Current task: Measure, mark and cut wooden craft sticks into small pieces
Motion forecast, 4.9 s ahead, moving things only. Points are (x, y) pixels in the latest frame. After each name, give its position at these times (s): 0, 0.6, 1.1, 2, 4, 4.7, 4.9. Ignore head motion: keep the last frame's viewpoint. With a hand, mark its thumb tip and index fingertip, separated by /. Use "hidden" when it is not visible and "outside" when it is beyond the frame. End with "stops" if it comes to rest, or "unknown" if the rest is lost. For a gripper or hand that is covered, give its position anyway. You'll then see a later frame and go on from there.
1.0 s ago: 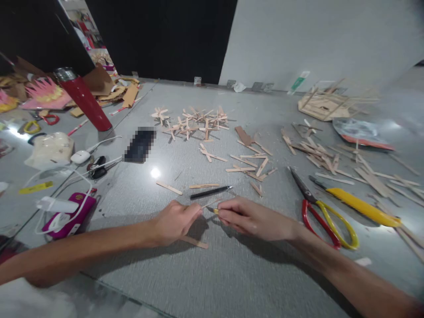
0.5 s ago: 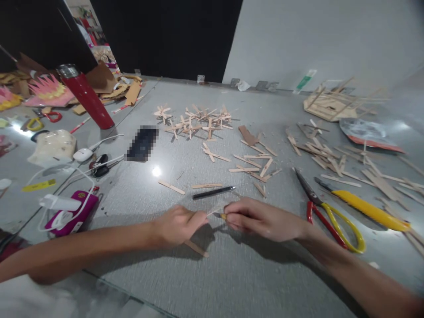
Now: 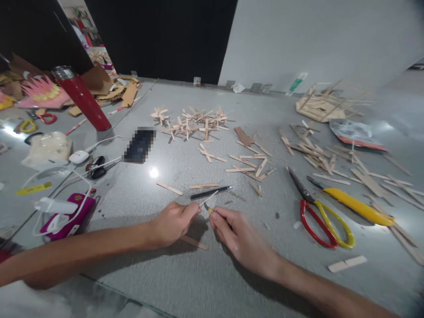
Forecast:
small yellow craft knife: (210, 210) (211, 213) (219, 214) (218, 212) (215, 238) (226, 219) (210, 224)
wooden craft stick: (209, 198) (210, 201) (212, 208) (210, 207) (213, 208) (213, 207) (207, 204)
left hand: (195, 213)/(195, 222) (199, 214)/(194, 223) (202, 220)/(194, 228) (201, 219)/(199, 224) (197, 213)/(200, 236) (196, 216)/(200, 232) (197, 215)/(199, 230)
right hand: (209, 214)/(220, 234) (209, 215)/(216, 235) (217, 216)/(233, 230) (214, 215)/(230, 229) (199, 252)/(192, 261) (218, 230)/(220, 230) (198, 227)/(202, 244)

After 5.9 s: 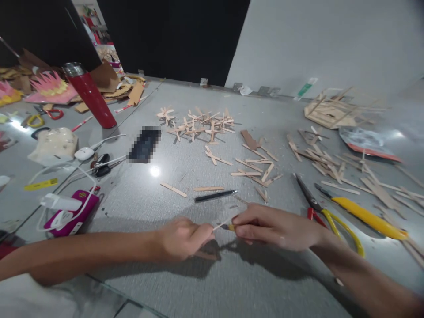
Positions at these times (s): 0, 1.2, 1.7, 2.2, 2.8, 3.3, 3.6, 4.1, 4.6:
small yellow craft knife: (232, 228) hidden (226, 199) (223, 198) (225, 203) (218, 220) (223, 198) (218, 215) (218, 214)
wooden craft stick: (223, 223) (213, 200) (208, 195) (205, 193) (206, 196) (209, 197) (208, 196) (209, 192) (206, 194)
left hand: (212, 239)/(205, 248) (200, 209)/(197, 220) (197, 201)/(198, 205) (195, 199)/(196, 209) (198, 204)/(197, 214) (199, 206)/(196, 216) (198, 205)/(195, 215) (195, 201)/(200, 199) (196, 201)/(196, 208)

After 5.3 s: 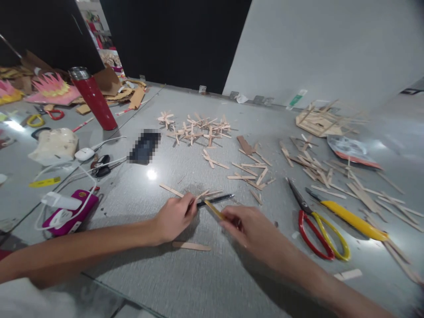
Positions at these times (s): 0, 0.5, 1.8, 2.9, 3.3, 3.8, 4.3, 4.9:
small yellow craft knife: (216, 212) (223, 206) hidden (218, 205) (221, 204) (213, 208) (211, 229) (226, 213)
wooden craft stick: (201, 195) (204, 197) (204, 198) (203, 193) (205, 200) (204, 198) (190, 178) (209, 191)
black pen: (215, 199) (215, 199) hidden (211, 214) (211, 214) (205, 220) (221, 278) (227, 280)
pair of thin wooden sticks: (211, 194) (211, 194) hidden (212, 201) stops
left hand: (195, 204)/(194, 210) (194, 205)/(194, 210) (197, 198)/(194, 210) (195, 193)/(192, 205) (196, 203)/(197, 207) (197, 203)/(195, 211) (187, 189)/(186, 202) (199, 197)/(199, 216)
right hand: (223, 221)/(227, 231) (232, 216)/(235, 226) unknown

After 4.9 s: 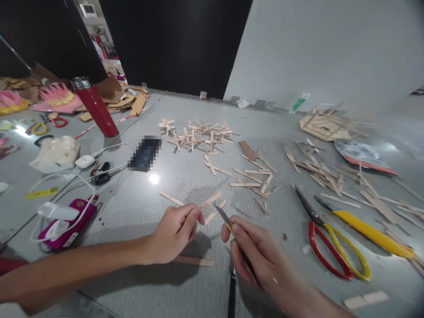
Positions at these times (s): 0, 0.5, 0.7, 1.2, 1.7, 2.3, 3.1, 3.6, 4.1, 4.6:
small yellow craft knife: (229, 226) (223, 231) (222, 231) (222, 236) (219, 234) (220, 212) (226, 199) (223, 197) (219, 213) (224, 213)
wooden craft stick: (210, 201) (211, 210) (210, 210) (212, 216) (213, 215) (211, 205) (213, 192) (214, 184) (209, 190) (212, 197)
left hand: (199, 208)/(200, 228) (201, 217)/(202, 236) (200, 217)/(201, 236) (201, 227)/(196, 240) (205, 226)/(201, 241) (206, 214)/(204, 212) (191, 196)/(188, 208) (202, 205)/(200, 210) (206, 211)/(199, 226) (201, 209)/(195, 222)
right hand: (227, 220)/(223, 242) (219, 226)/(220, 252) (218, 226)/(218, 252) (224, 235)/(218, 255) (217, 227)/(219, 251) (231, 227)/(216, 220) (244, 218)/(222, 198) (230, 211)/(215, 197) (222, 221)/(208, 216) (227, 220)/(220, 233)

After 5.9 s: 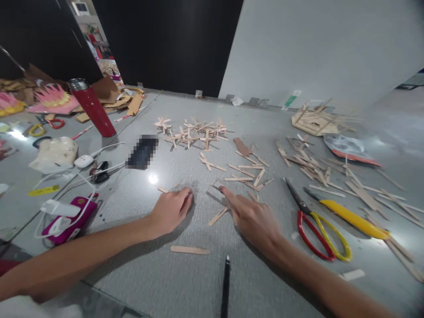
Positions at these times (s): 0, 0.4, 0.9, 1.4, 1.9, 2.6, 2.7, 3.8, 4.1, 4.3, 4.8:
small yellow craft knife: (219, 189) (219, 190) (209, 200) (206, 204) (212, 210) (221, 198) (222, 197) (221, 197) (224, 197) (223, 196) (218, 198)
wooden craft stick: hidden hidden (199, 187) (200, 196) (202, 198) hidden hidden hidden hidden hidden hidden
left hand: (189, 197)/(191, 200) (188, 199)/(191, 201) (201, 207)/(197, 201) (195, 204)/(192, 216) (198, 208)/(196, 213) (197, 207)/(197, 202) stops
right hand: (238, 205)/(221, 190) (245, 209)/(220, 189) (219, 213)/(206, 193) (222, 220)/(203, 200) (219, 217)/(207, 188) unknown

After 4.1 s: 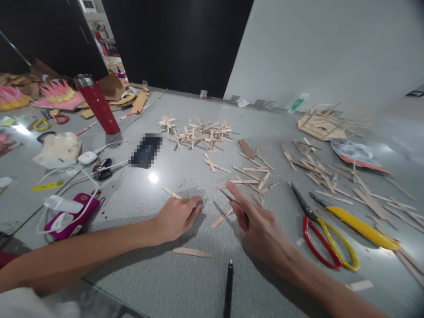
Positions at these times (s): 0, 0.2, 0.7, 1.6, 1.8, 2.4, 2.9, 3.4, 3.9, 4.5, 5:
small yellow craft knife: (229, 198) (227, 197) (223, 199) (228, 225) (224, 212) (228, 188) (226, 194) (226, 191) (225, 200) (222, 202) (220, 200)
left hand: (199, 207)/(200, 203) (198, 206)/(200, 204) (198, 206)/(200, 202) (202, 214)/(194, 231) (202, 209)/(197, 223) (199, 207)/(199, 201) (198, 206)/(199, 202) (198, 206)/(200, 202) (198, 206)/(199, 202) (198, 207)/(216, 189) (195, 201)/(207, 180)
right hand: (234, 208)/(223, 183) (234, 209)/(224, 184) (233, 212)/(221, 187) (224, 217)/(223, 192) (224, 215)/(218, 206) (240, 201)/(226, 190) (247, 204)/(229, 191) (236, 202)/(223, 193) (234, 204)/(225, 204) (232, 208)/(219, 206) (235, 211)/(217, 199)

